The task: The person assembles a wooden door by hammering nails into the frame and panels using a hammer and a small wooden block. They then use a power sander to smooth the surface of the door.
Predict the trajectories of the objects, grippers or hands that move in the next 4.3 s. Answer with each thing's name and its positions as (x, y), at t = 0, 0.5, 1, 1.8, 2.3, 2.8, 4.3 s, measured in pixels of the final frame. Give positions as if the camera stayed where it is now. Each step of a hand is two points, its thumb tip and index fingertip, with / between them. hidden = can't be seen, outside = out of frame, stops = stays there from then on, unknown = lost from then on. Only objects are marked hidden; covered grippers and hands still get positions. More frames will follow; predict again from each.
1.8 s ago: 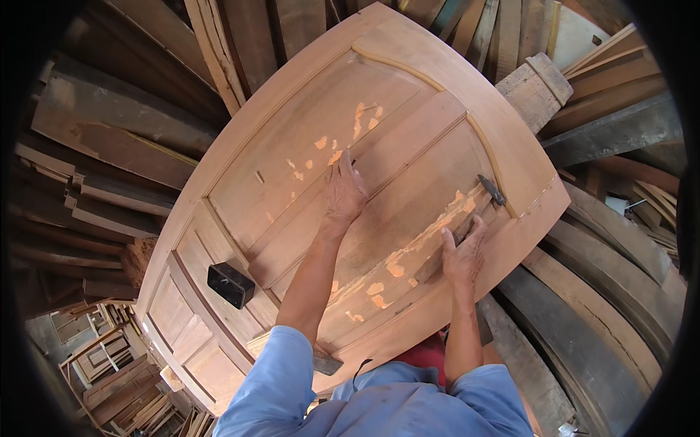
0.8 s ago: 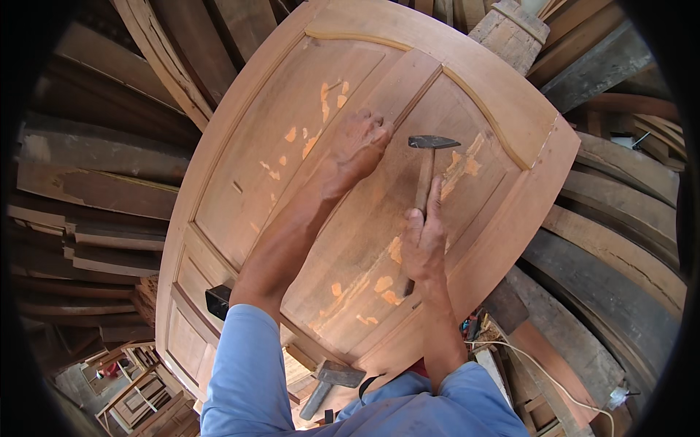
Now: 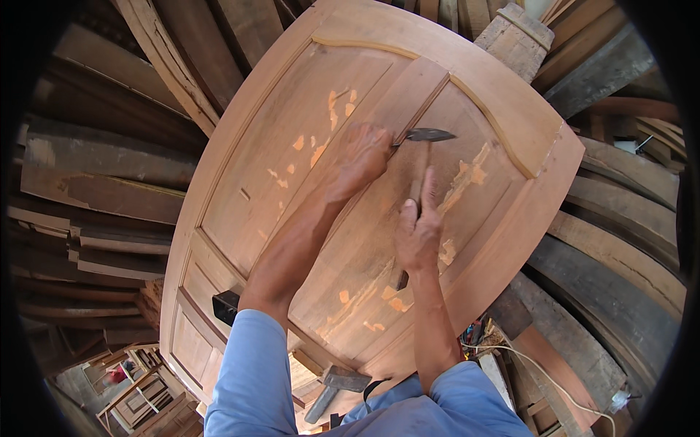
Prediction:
small hammer with wooden handle: (418, 184) (477, 197) (484, 214) (484, 214) (484, 214) (484, 214) (459, 256)
black plastic nail box: (226, 307) (226, 307) (226, 307) (226, 307) (252, 300) (235, 313) (235, 313)
thin metal nail punch: (395, 145) (387, 158) (394, 247) (372, 268) stops
left hand: (388, 146)/(383, 145) (381, 161)/(381, 159) (392, 262)/(391, 245) (281, 344)/(272, 339) (284, 341)/(277, 336) (275, 342)/(267, 340) (331, 379)/(330, 373)
right hand: (415, 204)/(439, 173) (464, 214)/(490, 184) (397, 241)/(394, 230) (259, 311)/(255, 305) (273, 299)/(272, 292) (257, 310)/(260, 306) (452, 265)/(450, 237)

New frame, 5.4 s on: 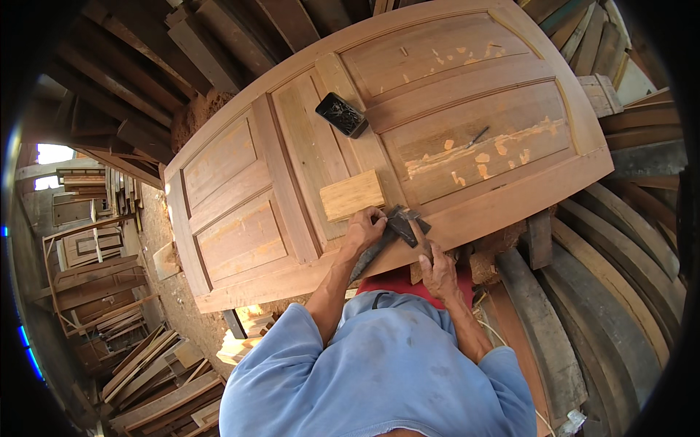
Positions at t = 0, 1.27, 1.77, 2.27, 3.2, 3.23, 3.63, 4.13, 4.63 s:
small hammer with wooden handle: (420, 240) (423, 246) (431, 239) (538, 200) (553, 140) (554, 140) (552, 128) (508, 62) (505, 67)
left hand: (384, 219)/(381, 217) (387, 218)/(384, 214) (389, 214)/(385, 211) (444, 179)/(436, 179) (441, 103)/(437, 97) (440, 91)/(436, 85) (428, 54)/(426, 51) (424, 49)/(420, 48) (421, 50)/(419, 48)
right hand: (422, 257)/(428, 239) (418, 254)/(428, 252) (428, 252)/(437, 252) (525, 213)/(527, 217) (547, 155)/(551, 160) (548, 156)/(552, 161) (548, 150)/(547, 155) (504, 83)/(501, 84) (499, 86)/(496, 86)

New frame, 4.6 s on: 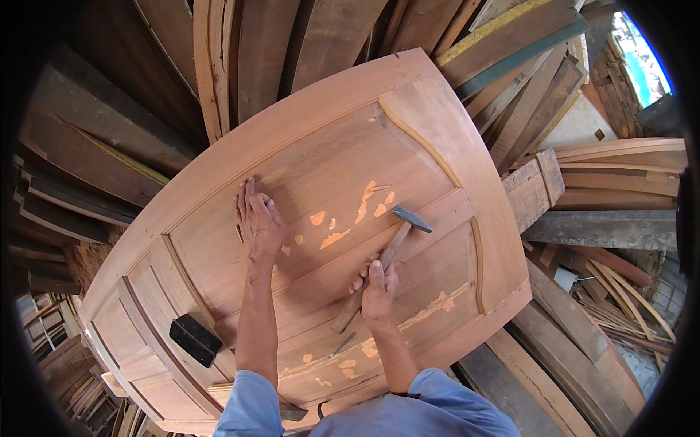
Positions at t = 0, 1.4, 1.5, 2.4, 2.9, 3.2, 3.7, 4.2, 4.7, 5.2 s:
small hammer with wooden handle: (385, 258) (412, 270) (407, 277) (416, 283) (405, 285) (368, 287) (428, 302) (427, 301) (432, 290) (397, 334)
light wooden block: (222, 393) (222, 393) (222, 393) (222, 393) (222, 393) (222, 393) (222, 393) (222, 393) (222, 393) (237, 403)
left hand: (268, 201)/(264, 198) (240, 256)/(234, 256) (240, 258)/(234, 257) (394, 308)/(392, 304) (342, 255)/(340, 251) (320, 223)/(317, 217) (339, 313)/(338, 311) (359, 352)/(357, 346) (238, 378)/(208, 385) (232, 397)/(204, 387)
right hand: (377, 260)/(373, 257) (401, 284)/(426, 267) (402, 289)/(419, 273) (405, 302)/(413, 297) (398, 289)/(393, 285) (372, 287)/(361, 283) (424, 305)/(419, 301) (398, 332)/(404, 317) (421, 293)/(450, 273) (388, 339)/(384, 332)

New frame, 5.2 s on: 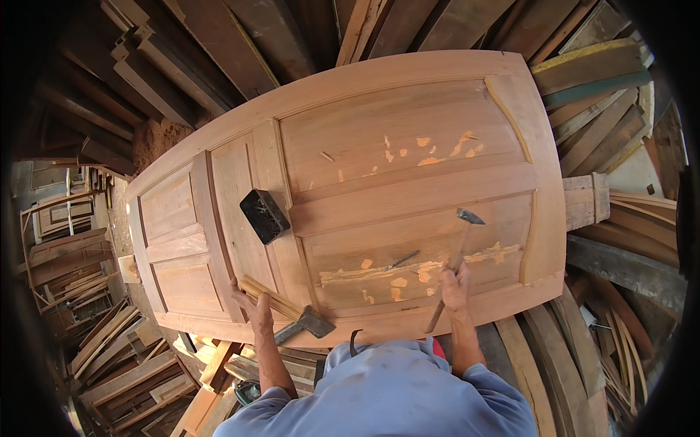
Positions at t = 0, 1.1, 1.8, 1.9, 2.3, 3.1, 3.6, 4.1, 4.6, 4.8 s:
small hammer with wooden handle: (453, 265) (489, 238) (430, 276) (437, 281) (450, 282) (501, 276) (501, 276) (501, 276) (500, 280) (502, 285)
light wooden block: (269, 298) (444, 195) (449, 195) (448, 194) (444, 198) (338, 195) stops
left hand: (268, 291)/(240, 276) (441, 210)/(439, 212) (443, 206)/(440, 206) (444, 207)/(441, 205) (435, 212)/(432, 210) (340, 224)/(329, 205) (411, 255)/(414, 240) (441, 265)/(446, 257) (436, 201)/(438, 197) (431, 178)/(431, 175)
right hand: (443, 270)/(440, 263) (486, 229)/(486, 225) (451, 260)/(437, 261) (455, 263)/(442, 264) (468, 267)/(456, 267) (430, 274)/(431, 266) (426, 269)/(428, 268) (443, 258)/(454, 258) (497, 269)/(515, 263) (497, 277)/(515, 271)

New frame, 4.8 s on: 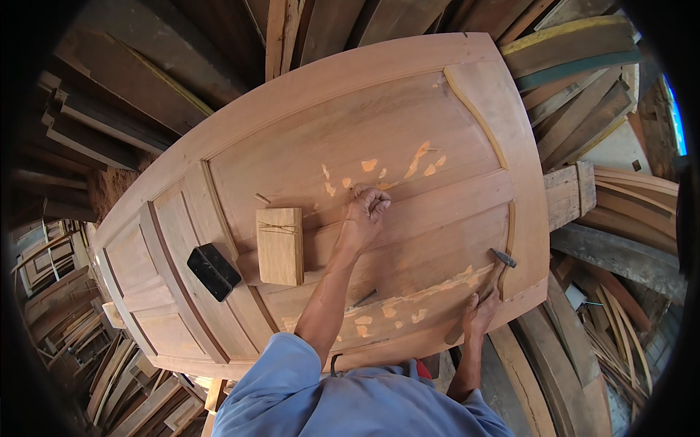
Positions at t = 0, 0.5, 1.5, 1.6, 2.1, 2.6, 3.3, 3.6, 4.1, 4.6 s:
small hammer with wooden handle: (481, 295) (465, 261) (443, 218) (439, 216) (445, 209) (439, 220) (442, 215) (447, 210) (468, 211) (456, 221)
left hand: (387, 204)/(386, 201) (391, 201)/(391, 200) (395, 204)/(393, 200) (396, 205)/(394, 201) (402, 207)/(396, 197) (407, 225)/(399, 204) (407, 225)/(399, 203) (409, 225)/(401, 203) (367, 171)/(354, 147) (356, 139)/(333, 113)
right hand: (474, 294)/(494, 284) (466, 275)/(468, 257) (456, 242)/(453, 206) (452, 239)/(447, 205) (456, 235)/(450, 200) (452, 243)/(444, 207) (455, 237)/(447, 201) (456, 235)/(446, 199) (470, 237)/(470, 201) (455, 246)/(449, 211)

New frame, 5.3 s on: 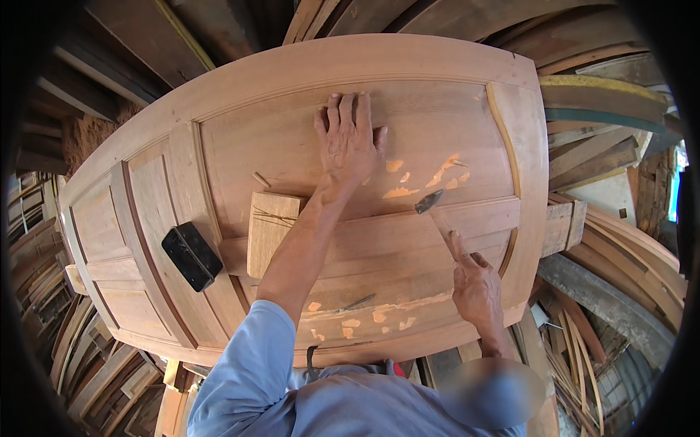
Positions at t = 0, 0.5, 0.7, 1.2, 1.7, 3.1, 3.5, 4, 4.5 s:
small hammer with wooden handle: (451, 240) (460, 226) (440, 237) (449, 244) (441, 236) (460, 221) (465, 218) (457, 228) (462, 230)
left hand: (380, 132)/(362, 96) (397, 196)/(388, 161) (406, 236)/(395, 199) (411, 226)/(400, 190) (410, 226)/(401, 191) (415, 226)/(396, 185) (418, 229)/(400, 188) stops
right hand: (465, 268)/(466, 233) (465, 255)/(470, 220) (449, 255)/(450, 222) (449, 259)/(452, 231) (442, 250)/(441, 224) (474, 249)/(469, 213) (475, 252)/(472, 212) (475, 253)/(470, 217) (471, 258)/(470, 224)

